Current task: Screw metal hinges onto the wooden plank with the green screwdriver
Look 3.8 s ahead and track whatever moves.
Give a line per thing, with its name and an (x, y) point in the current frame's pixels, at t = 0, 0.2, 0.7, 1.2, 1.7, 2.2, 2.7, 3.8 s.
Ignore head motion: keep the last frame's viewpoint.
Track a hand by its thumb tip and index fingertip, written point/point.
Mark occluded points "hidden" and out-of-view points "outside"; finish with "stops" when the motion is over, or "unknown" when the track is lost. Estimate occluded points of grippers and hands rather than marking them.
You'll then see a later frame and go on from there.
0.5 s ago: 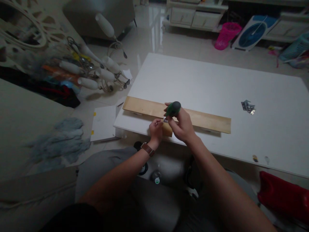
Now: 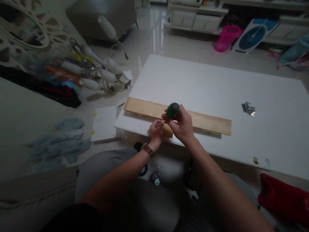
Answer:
right hand: (163, 117)/(167, 113) (164, 118)/(167, 111) (169, 117)/(166, 106) (168, 117)/(166, 112) (165, 119)/(163, 114) (166, 119)/(164, 113) (165, 119)/(164, 116) (165, 120)/(162, 117)

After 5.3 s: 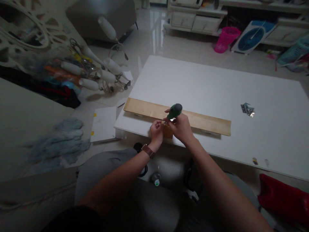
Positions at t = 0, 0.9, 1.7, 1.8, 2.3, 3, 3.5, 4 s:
green-handled screwdriver: (174, 113) (171, 115) (171, 116) (170, 116) (170, 117) (176, 111) (167, 113) (170, 111)
right hand: (166, 120)/(165, 118) (166, 121)/(165, 118) (168, 121)/(164, 119) (168, 121)/(164, 120) (168, 122)/(166, 122) (167, 118)/(163, 111) (165, 120)/(162, 118) (164, 120)/(162, 116)

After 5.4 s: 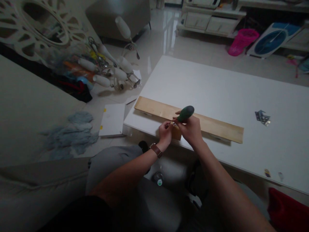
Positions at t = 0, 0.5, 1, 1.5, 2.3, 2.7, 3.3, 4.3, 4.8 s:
green-handled screwdriver: (184, 115) (182, 110) (186, 117) (187, 117) (183, 119) (180, 115) (188, 121) (186, 122) (185, 123)

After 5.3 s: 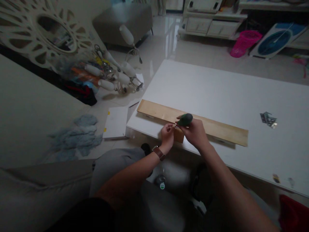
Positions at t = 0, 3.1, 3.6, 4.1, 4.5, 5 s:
green-handled screwdriver: (184, 121) hidden hidden hidden (212, 117) (193, 128)
left hand: (175, 125)/(174, 126) (155, 231)/(162, 225) (140, 201)/(148, 192) (151, 198)/(165, 180) (142, 214)/(169, 179) (155, 198)/(158, 190)

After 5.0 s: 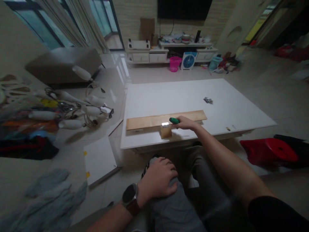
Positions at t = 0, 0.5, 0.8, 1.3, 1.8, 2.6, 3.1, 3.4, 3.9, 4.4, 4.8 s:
green-handled screwdriver: (174, 121) (183, 111) (181, 111) (181, 113) (182, 112) stops
right hand: (174, 126)/(175, 126) (175, 110)/(178, 114) (174, 111)/(177, 114) (174, 113)/(178, 115) (177, 111)/(181, 111) (176, 109)/(181, 109) stops

